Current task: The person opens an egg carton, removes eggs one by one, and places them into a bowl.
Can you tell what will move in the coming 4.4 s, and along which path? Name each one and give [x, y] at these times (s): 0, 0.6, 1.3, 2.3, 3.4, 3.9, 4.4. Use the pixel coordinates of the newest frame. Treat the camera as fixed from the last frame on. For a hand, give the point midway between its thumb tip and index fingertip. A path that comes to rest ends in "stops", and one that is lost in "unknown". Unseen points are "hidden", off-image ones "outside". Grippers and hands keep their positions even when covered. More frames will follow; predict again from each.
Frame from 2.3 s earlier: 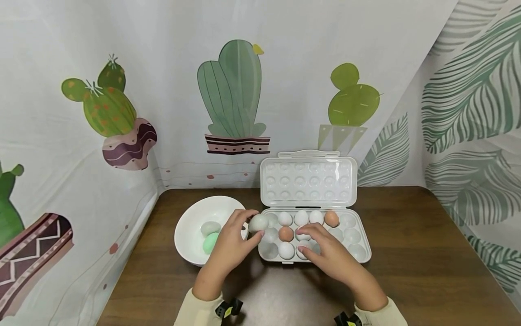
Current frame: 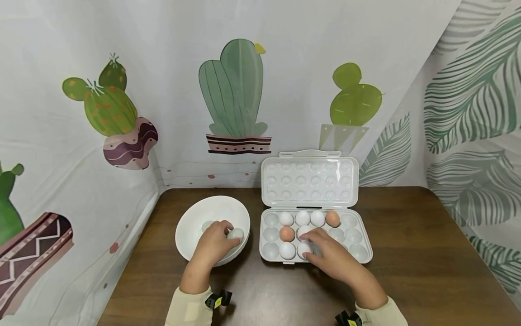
left hand: [231, 234] [233, 236] [231, 238] [228, 239] [229, 232] [242, 226] [256, 228]

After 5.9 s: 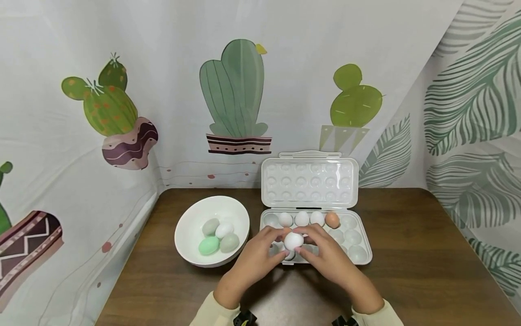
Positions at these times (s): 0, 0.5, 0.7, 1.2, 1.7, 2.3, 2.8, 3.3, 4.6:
white egg: [294, 241] [290, 243] [289, 243] [280, 236] [270, 230] [256, 223] [244, 219] [236, 218] [238, 224]
left hand: [282, 242] [287, 242] [286, 243] [275, 237] [265, 231] [251, 223] [239, 219] [230, 218] [232, 225]
right hand: [289, 240] [285, 242] [284, 242] [284, 242] [282, 246] [281, 247] stops

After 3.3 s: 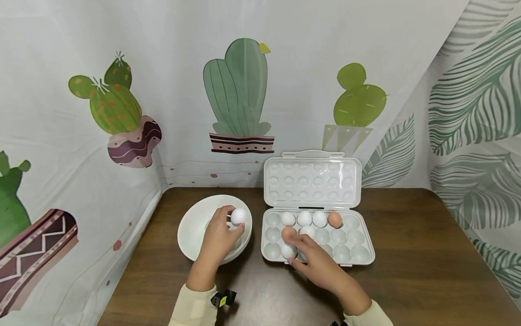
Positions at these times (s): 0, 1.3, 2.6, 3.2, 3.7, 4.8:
white egg: [239, 216] [241, 223] [242, 231] [241, 232] [237, 234] [237, 234]
left hand: [233, 217] [234, 224] [235, 230] [235, 227] [236, 223] [263, 230]

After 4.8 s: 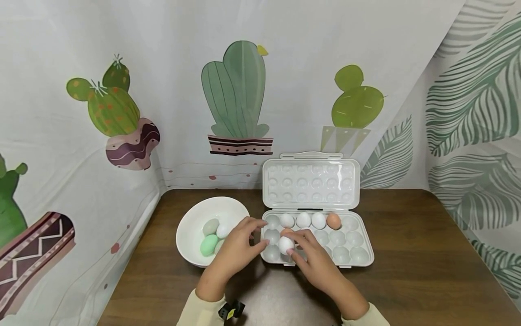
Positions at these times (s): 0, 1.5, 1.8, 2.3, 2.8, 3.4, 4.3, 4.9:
white egg: [286, 245] [285, 241] [284, 241] [281, 239] [269, 232] [257, 227] [244, 222] [237, 224]
left hand: [262, 232] [282, 241] [281, 241] [277, 239] [265, 233] [254, 226] [240, 221] [232, 222]
right hand: [280, 242] [281, 240] [280, 240] [281, 237] [287, 235] [290, 234] [294, 235] [296, 235]

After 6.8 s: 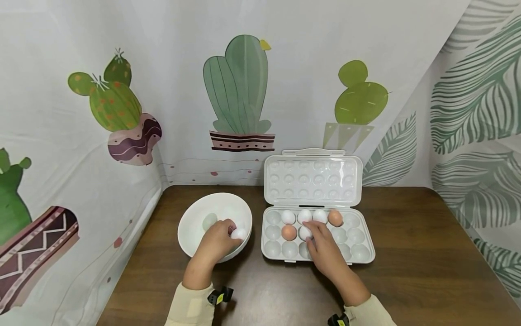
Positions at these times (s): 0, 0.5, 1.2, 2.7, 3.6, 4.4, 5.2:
white egg: [305, 233] [305, 233] [305, 233] [307, 232] [305, 227] [298, 231] [293, 235]
left hand: [232, 235] [230, 238] [227, 239] [230, 211] [250, 215] [269, 227] [282, 238]
right hand: [300, 230] [300, 230] [300, 231] [300, 229] [299, 225] [293, 230] [288, 234]

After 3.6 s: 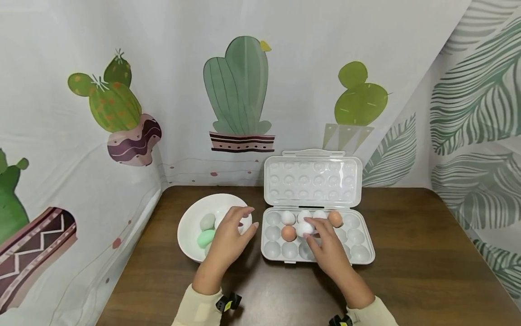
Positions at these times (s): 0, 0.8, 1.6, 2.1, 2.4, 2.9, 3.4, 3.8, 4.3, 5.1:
white egg: [304, 228] [298, 232] [293, 236] [290, 237] [288, 236] [279, 232] [262, 222] [252, 217] [241, 216] [230, 218]
left hand: [250, 216] [269, 228] [282, 239] [284, 237] [283, 237] [274, 233] [258, 223] [249, 217] [239, 214] [226, 216]
right hand: [299, 226] [293, 231] [288, 235] [286, 236] [286, 237] [285, 235] [287, 234] [286, 235] [285, 234] [281, 230]

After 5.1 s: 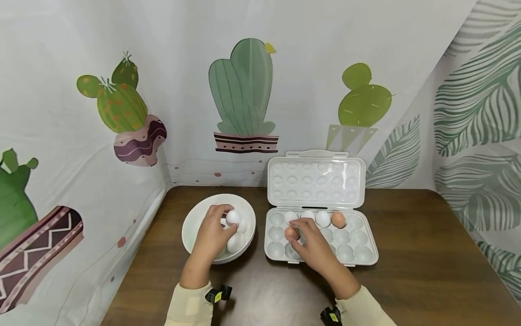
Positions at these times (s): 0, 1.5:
white egg: [234, 218] [226, 229]
left hand: [230, 217] [221, 228]

